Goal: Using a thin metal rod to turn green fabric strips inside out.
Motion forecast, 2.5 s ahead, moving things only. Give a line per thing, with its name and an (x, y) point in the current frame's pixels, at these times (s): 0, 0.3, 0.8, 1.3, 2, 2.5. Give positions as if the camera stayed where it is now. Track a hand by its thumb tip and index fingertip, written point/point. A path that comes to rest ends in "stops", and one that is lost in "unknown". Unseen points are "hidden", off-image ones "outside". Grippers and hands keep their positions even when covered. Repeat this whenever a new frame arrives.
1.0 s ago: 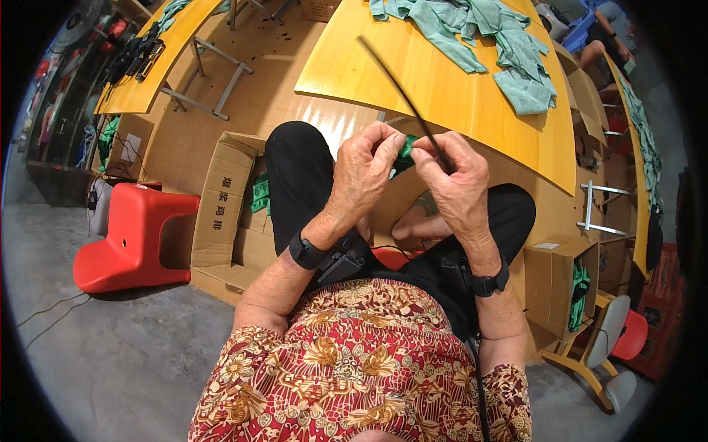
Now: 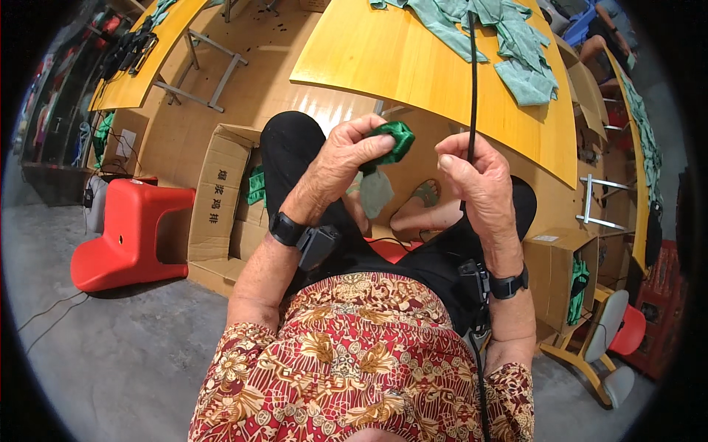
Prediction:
thin black metal rod: (473, 105) (430, 91) (479, 83) (393, 112) (455, 93) (405, 111)
shiny green fabric strip: (387, 149) (405, 152) (412, 151) (409, 153) (416, 164) (410, 158)
left hand: (391, 141)/(392, 135) (411, 159)/(414, 138) (410, 155)/(409, 148) (411, 152)/(412, 139) (410, 161)/(413, 141) (408, 160)/(414, 134)
right hand: (443, 163)/(440, 158) (421, 157)/(425, 155) (451, 145)/(448, 143) (429, 157)/(433, 149) (444, 168)/(444, 164) (433, 162)/(435, 157)

